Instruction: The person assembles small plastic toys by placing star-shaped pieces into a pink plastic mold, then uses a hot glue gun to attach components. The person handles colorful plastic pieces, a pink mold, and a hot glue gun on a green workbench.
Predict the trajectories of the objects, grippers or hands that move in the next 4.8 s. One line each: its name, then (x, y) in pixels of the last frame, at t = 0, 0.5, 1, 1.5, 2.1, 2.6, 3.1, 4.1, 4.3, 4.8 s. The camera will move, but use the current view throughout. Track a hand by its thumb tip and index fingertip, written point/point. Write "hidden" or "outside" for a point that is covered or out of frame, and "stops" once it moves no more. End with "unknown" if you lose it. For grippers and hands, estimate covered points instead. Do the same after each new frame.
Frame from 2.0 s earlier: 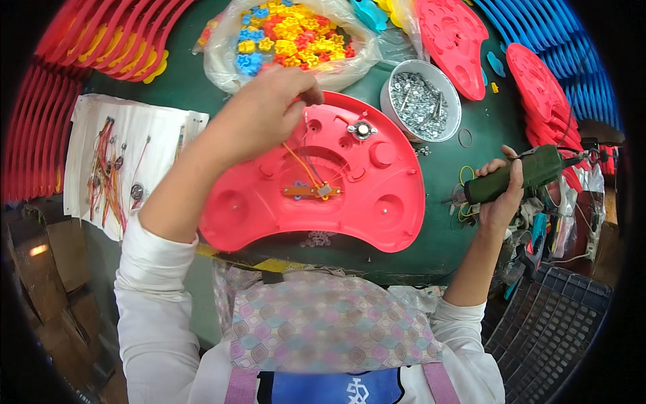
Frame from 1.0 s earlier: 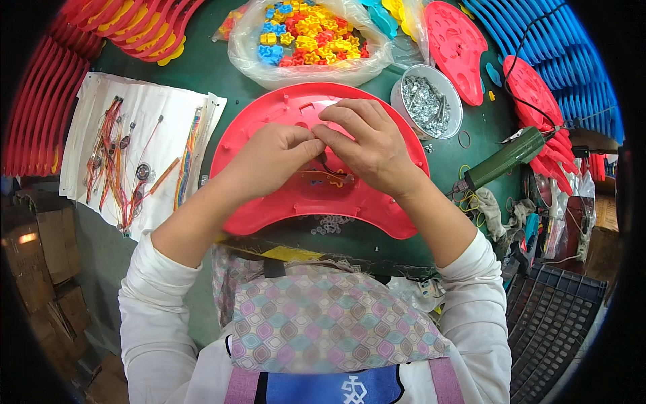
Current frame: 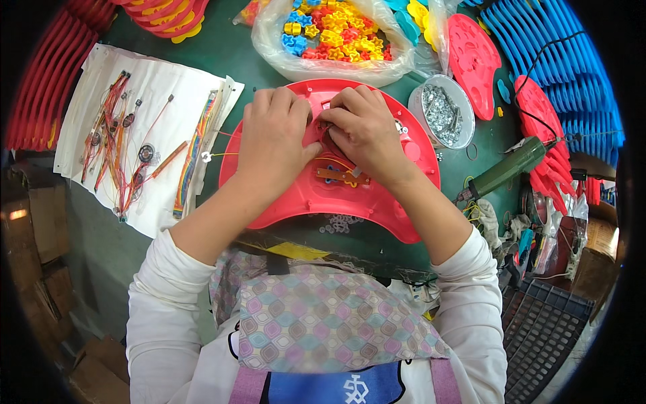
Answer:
pink plastic toy tray: (330, 155) (330, 155) (330, 155) (330, 155) (332, 158) (300, 53) hidden hidden hidden hidden
blue plastic flower disc: hidden hidden hidden hidden hidden hidden (410, 23) (405, 208) stops
yellow plastic flower disc: hidden hidden hidden hidden hidden hidden hidden (424, 14) (419, 15) (333, 118)
wire harness with circuit board: (339, 175) (342, 175) (342, 175) (343, 177) (338, 178) (314, 72) hidden hidden hidden hidden
left hand: (308, 146)/(305, 115) (316, 142)/(321, 120) (314, 140)/(315, 128) (342, 141)/(345, 123) (226, 162)/(215, 128) (125, 88)/(128, 64) unknown
right hand: (329, 129)/(326, 121) (354, 124)/(353, 115) (356, 118)/(354, 112) (383, 142)/(384, 138) (370, 142)/(374, 138) (471, 80)/(462, 73) (400, 37)/(407, 29) (406, 27)/(408, 25) (414, 22)/(420, 21) (439, 50)/(443, 49)

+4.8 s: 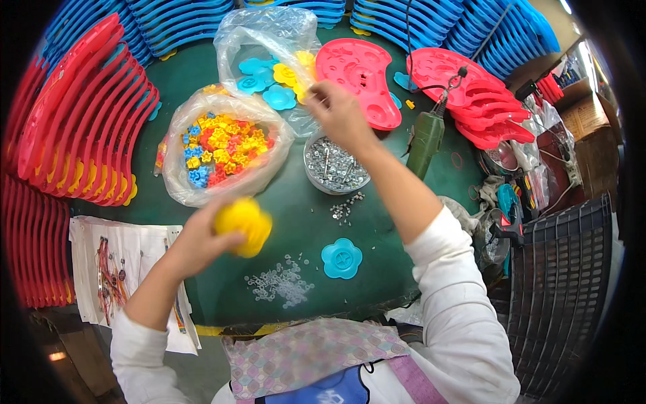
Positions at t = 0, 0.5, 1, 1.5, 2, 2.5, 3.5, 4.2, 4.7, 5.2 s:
pink plastic toy tray: (357, 79) (347, 67) (230, 237) (264, 241) (276, 248) (271, 250) stops
yellow plastic flower disc: (243, 226) (219, 307) hidden hidden hidden hidden hidden hidden hidden hidden
small blue plastic star: hidden hidden hidden hidden hidden hidden hidden (228, 218) (272, 269) (266, 275)
small yellow plastic star: hidden hidden hidden hidden hidden hidden hidden (268, 247) (283, 266) (283, 268)
left hand: (242, 242)/(238, 208) (229, 303)/(222, 264) (148, 276)/(161, 246) (195, 302)/(187, 277) (209, 295)/(195, 282) (212, 297)/(193, 280) (222, 234)/(217, 226) (230, 224)/(226, 212) (266, 273)/(264, 263) (288, 314)/(284, 311)
right hand: (304, 107)/(311, 100) (329, 95)/(335, 89) (321, 188)/(332, 150) (354, 237)/(349, 207) (348, 243)/(353, 222) (342, 240)/(348, 214) (273, 176)/(269, 167) (276, 243)/(269, 231) (298, 270)/(289, 262) (317, 303)/(315, 296)

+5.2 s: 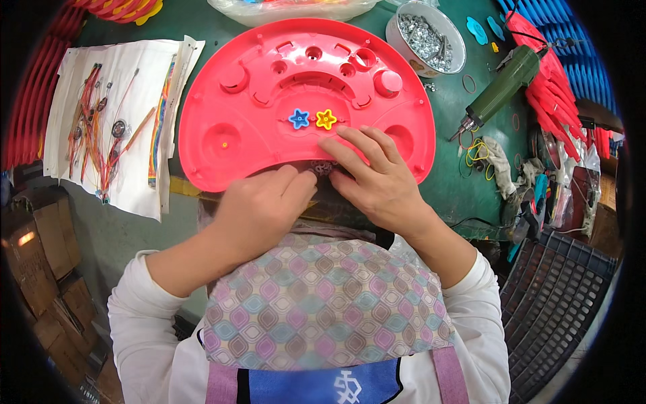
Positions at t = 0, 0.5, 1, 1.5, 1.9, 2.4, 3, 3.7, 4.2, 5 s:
green electric screwdriver: (503, 86) (503, 86) (503, 86) (503, 86) (503, 86) (501, 87) (504, 174) (497, 226) (526, 208) (507, 170)
left hand: (302, 189)/(300, 182) (310, 210)/(310, 202) (295, 129)/(292, 119) (288, 123)/(292, 110) (289, 118)/(290, 109) (289, 117)/(288, 109) (302, 127)/(300, 112) (358, 199)/(369, 185) (390, 155)/(388, 145) (388, 172)/(376, 144)
right hand: (344, 187)/(343, 177) (351, 155)/(353, 140) (335, 123)/(334, 114) (332, 118)/(330, 109) (336, 111)/(339, 100) (509, 95)/(503, 92) (549, 216)/(494, 118) (507, 293)/(473, 168) (526, 280)/(515, 135) (523, 215)/(473, 108)

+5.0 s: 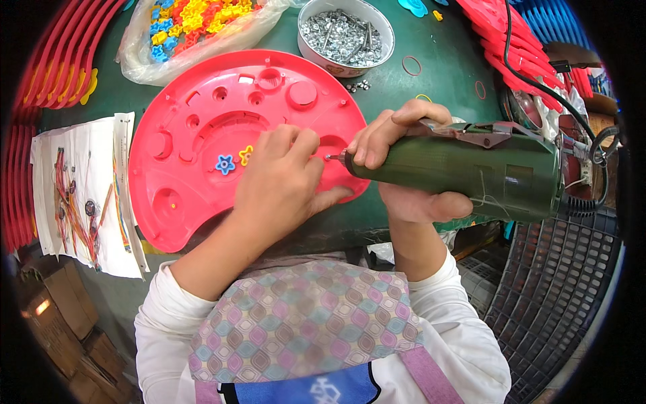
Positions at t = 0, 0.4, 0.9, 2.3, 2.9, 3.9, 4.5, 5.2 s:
green electric screwdriver: (454, 170) (461, 161) (456, 152) (452, 158) (421, 243) (361, 246) (339, 262) (335, 227)
left hand: (334, 192)/(312, 168) (335, 195)/(315, 171) (333, 194)/(315, 174) (313, 168)/(318, 153) (213, 160)/(213, 142) (264, 206)/(258, 197) (258, 226)/(242, 227) (108, 199)/(101, 199)
right hand: (481, 226)/(396, 103) (493, 229)/(402, 98) (480, 229)/(391, 105) (458, 219)/(361, 93) (476, 304)/(395, 146) (424, 294)/(322, 149) (428, 311)/(308, 153) (417, 276)/(306, 111)

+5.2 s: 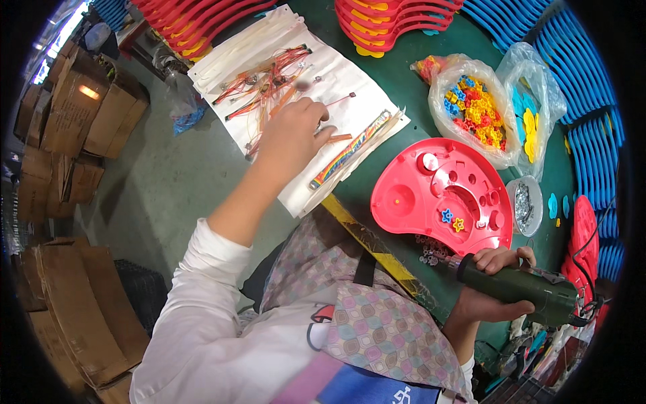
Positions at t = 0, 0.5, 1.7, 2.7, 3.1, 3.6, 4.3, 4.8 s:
green electric screwdriver: (519, 288) (527, 299) (542, 291) (535, 265) (532, 253) (534, 276) (512, 300) (535, 286)
wire harness with circuit board: (336, 138) hidden (459, 215) (451, 221) (449, 221) (451, 221) stops
left hand: (326, 135)/(319, 127) (329, 68)/(326, 71) (443, 217)/(444, 204) (436, 221)/(444, 214) (439, 220)/(444, 214) (438, 220)/(450, 211) (433, 238)/(439, 231) (456, 235)/(459, 226)
right hand: (532, 316)/(522, 241) (540, 329)/(532, 257) (561, 321)/(559, 252) (538, 295)/(531, 216) (530, 260)/(512, 201) (540, 329)/(536, 225) (503, 348)/(518, 258) (532, 337)/(548, 242)

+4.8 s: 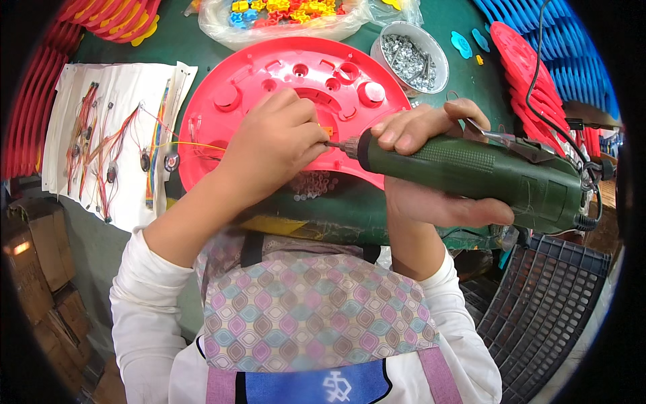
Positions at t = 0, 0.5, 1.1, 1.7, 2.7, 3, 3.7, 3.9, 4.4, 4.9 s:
green electric screwdriver: (470, 174) (452, 137) (444, 83) (459, 187) (432, 141) (418, 120) (370, 93) (386, 111) (367, 91) (295, 114)
wire harness with circuit board: (325, 132) (327, 133) (320, 131) (316, 130) (287, 133) (287, 133) (285, 138) (284, 140) (300, 142) (284, 143)
left hand: (321, 150)/(317, 138) (321, 139)/(321, 126) (323, 135)/(320, 120) (323, 133)/(321, 121) (279, 141)/(274, 132) (280, 139)/(272, 130) (278, 139)/(281, 118) (235, 146)/(240, 123) (166, 162)/(148, 146) (158, 150)/(155, 147)
right hand: (506, 249)/(456, 94) (466, 179)/(390, 75) (459, 112)/(377, 44) (497, 253)/(421, 106) (486, 224)/(367, 47) (462, 182)/(328, 46) (380, 128)/(300, 50) (439, 161)/(310, 49) (493, 101)/(297, 43) (386, 112)/(228, 133)

